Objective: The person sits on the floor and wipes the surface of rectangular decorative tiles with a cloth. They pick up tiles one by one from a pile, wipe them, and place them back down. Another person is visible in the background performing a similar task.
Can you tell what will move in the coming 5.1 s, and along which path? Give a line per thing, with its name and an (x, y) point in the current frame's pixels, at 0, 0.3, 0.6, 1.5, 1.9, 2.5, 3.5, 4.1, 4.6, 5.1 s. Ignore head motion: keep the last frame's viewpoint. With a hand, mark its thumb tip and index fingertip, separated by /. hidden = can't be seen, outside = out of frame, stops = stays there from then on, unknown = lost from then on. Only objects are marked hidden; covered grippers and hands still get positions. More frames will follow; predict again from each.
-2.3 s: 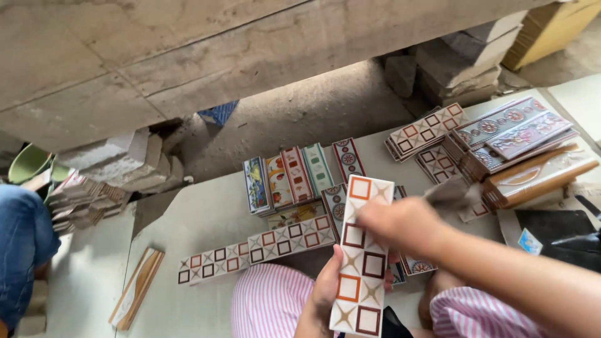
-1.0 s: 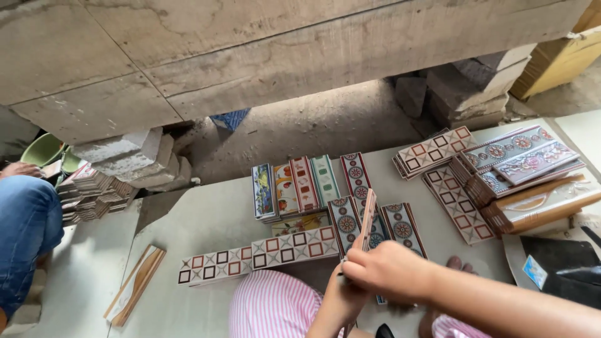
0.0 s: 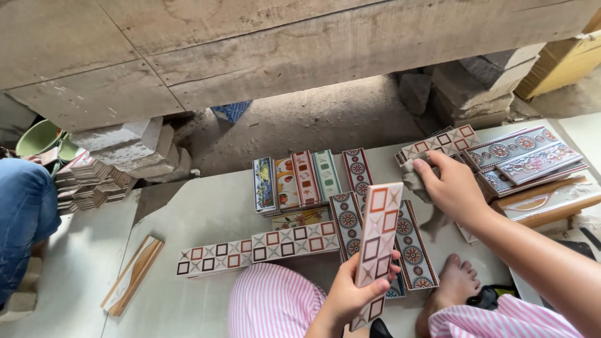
white tile with orange and brown squares: (376, 255) (366, 257) (357, 248) (357, 255) (353, 250) (357, 251) (358, 259) (371, 268) (369, 265) (366, 263)
gray wiping cloth: (420, 188) (405, 184) (389, 215) (339, 272) (354, 273) (370, 274) (359, 315) (359, 304) (356, 331) (356, 289)
left hand: (387, 281)/(391, 253) (336, 255)/(393, 253) (329, 244)/(375, 235) (320, 244)/(370, 245) (326, 240)/(367, 234) (331, 243)/(378, 243) (336, 243)/(383, 251) (336, 247)/(376, 259) (335, 244)/(373, 258) (341, 243)/(371, 256)
right hand: (416, 164)/(423, 173) (394, 182)/(408, 187) (378, 207)/(390, 214) (347, 279)/(343, 268) (359, 281)/(359, 278) (369, 258)/(372, 260) (367, 295)/(367, 297) (373, 279)/(377, 284) (363, 307)/(370, 310) (371, 279)/(374, 280)

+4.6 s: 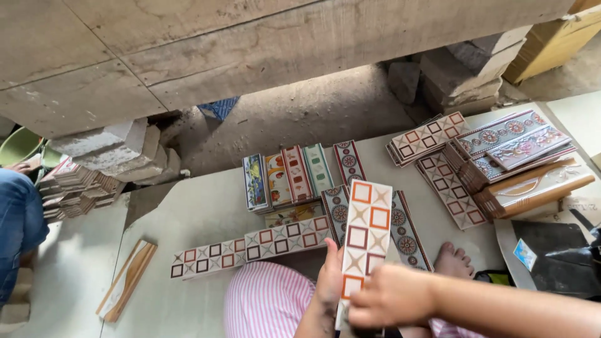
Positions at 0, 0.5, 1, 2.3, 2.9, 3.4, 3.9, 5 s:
white tile with orange and brown squares: (364, 257) (361, 255) (365, 262) (366, 262) (362, 260) (353, 255) (352, 250) (362, 255)
gray wiping cloth: (352, 324) (351, 282) (385, 190) (390, 199) (385, 202) (364, 239) (331, 319) (370, 231)
left hand: (330, 237)/(368, 249) (335, 236)/(366, 247) (341, 243)/(385, 255) (339, 245)/(386, 255) (335, 242)/(383, 249) (327, 237)/(361, 237) (324, 234)/(363, 236) (382, 271)/(377, 239)
right hand: (359, 299)/(366, 302) (367, 271)/(370, 272) (377, 198)/(392, 188) (376, 208)/(391, 200) (387, 216)/(386, 205) (374, 231)/(375, 233) (353, 303)/(349, 306) (370, 236)/(370, 227)

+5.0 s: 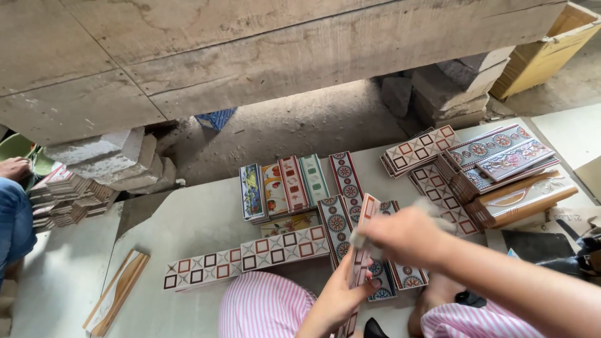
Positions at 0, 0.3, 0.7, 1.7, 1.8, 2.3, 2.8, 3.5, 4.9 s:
white tile with orange and brown squares: (359, 266) (357, 263) (370, 251) (352, 258) (349, 268) (330, 256) (347, 262) (354, 267) (347, 260)
gray wiping cloth: (366, 242) (367, 235) (394, 222) (371, 232) (371, 233) (378, 275) (390, 254) (347, 265) (403, 236)
left hand: (379, 282)/(373, 250) (376, 286)/(364, 245) (381, 291)/(370, 240) (367, 277)/(359, 255) (335, 267)/(360, 256) (303, 248)/(350, 240) (319, 252)/(361, 246) (322, 256)/(368, 253) (319, 252)/(361, 247)
right hand: (367, 246)/(367, 238) (364, 232)/(358, 222) (381, 197)/(379, 192) (361, 230)/(361, 227) (361, 227)/(361, 213) (353, 318)/(359, 315) (352, 293)/(355, 292) (355, 260)/(354, 257) (356, 268)/(359, 263)

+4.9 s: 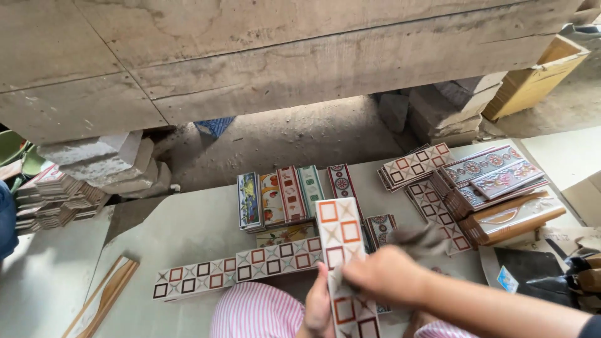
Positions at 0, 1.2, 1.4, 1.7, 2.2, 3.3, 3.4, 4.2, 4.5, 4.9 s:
white tile with orange and brown squares: (347, 271) (341, 270) (305, 263) (251, 267) (191, 273) (193, 274) (191, 275) (208, 270) stops
gray wiping cloth: (404, 249) (344, 304) outside (322, 312) (258, 298) (272, 283) (279, 282) (283, 283) (283, 285) (345, 245)
left hand: (320, 262)/(362, 258) (314, 259)/(352, 252) (279, 261)/(309, 243) (237, 271)/(257, 251) (191, 284)/(190, 278) (196, 286)/(191, 296) (202, 289)/(191, 292) (214, 280)/(224, 256) (217, 276)/(223, 258) (310, 242)/(307, 219)
right hand: (356, 280)/(359, 274) (350, 296)/(351, 295) outside/(330, 334) (286, 282)/(294, 296) (220, 264)/(228, 268) (253, 251)/(258, 256) (264, 246)/(270, 252) (274, 249)/(275, 253) (273, 250)/(274, 253) (347, 200)/(344, 218)

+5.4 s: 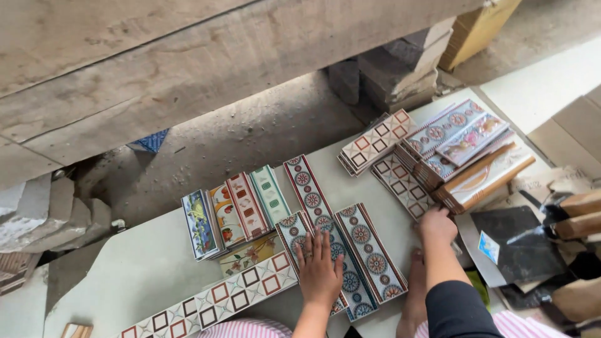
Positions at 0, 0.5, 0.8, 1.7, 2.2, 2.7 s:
gray wiping cloth: (441, 239) (416, 235) (437, 303) outside (356, 325) (331, 246)
white tile with orange and brown squares: (407, 188) (407, 190) (359, 241) (316, 285) (321, 272) (333, 299)
left hand: (343, 253)/(325, 230) (341, 254)/(323, 232) (317, 268)/(333, 232) (277, 308)/(345, 269) (288, 296)/(354, 272) (296, 302)/(361, 293)
right hand: (423, 222)/(436, 212) (390, 220)/(403, 228) (380, 291)/(398, 301) (363, 282)/(401, 288) outside/(335, 335) (335, 269)/(343, 258)

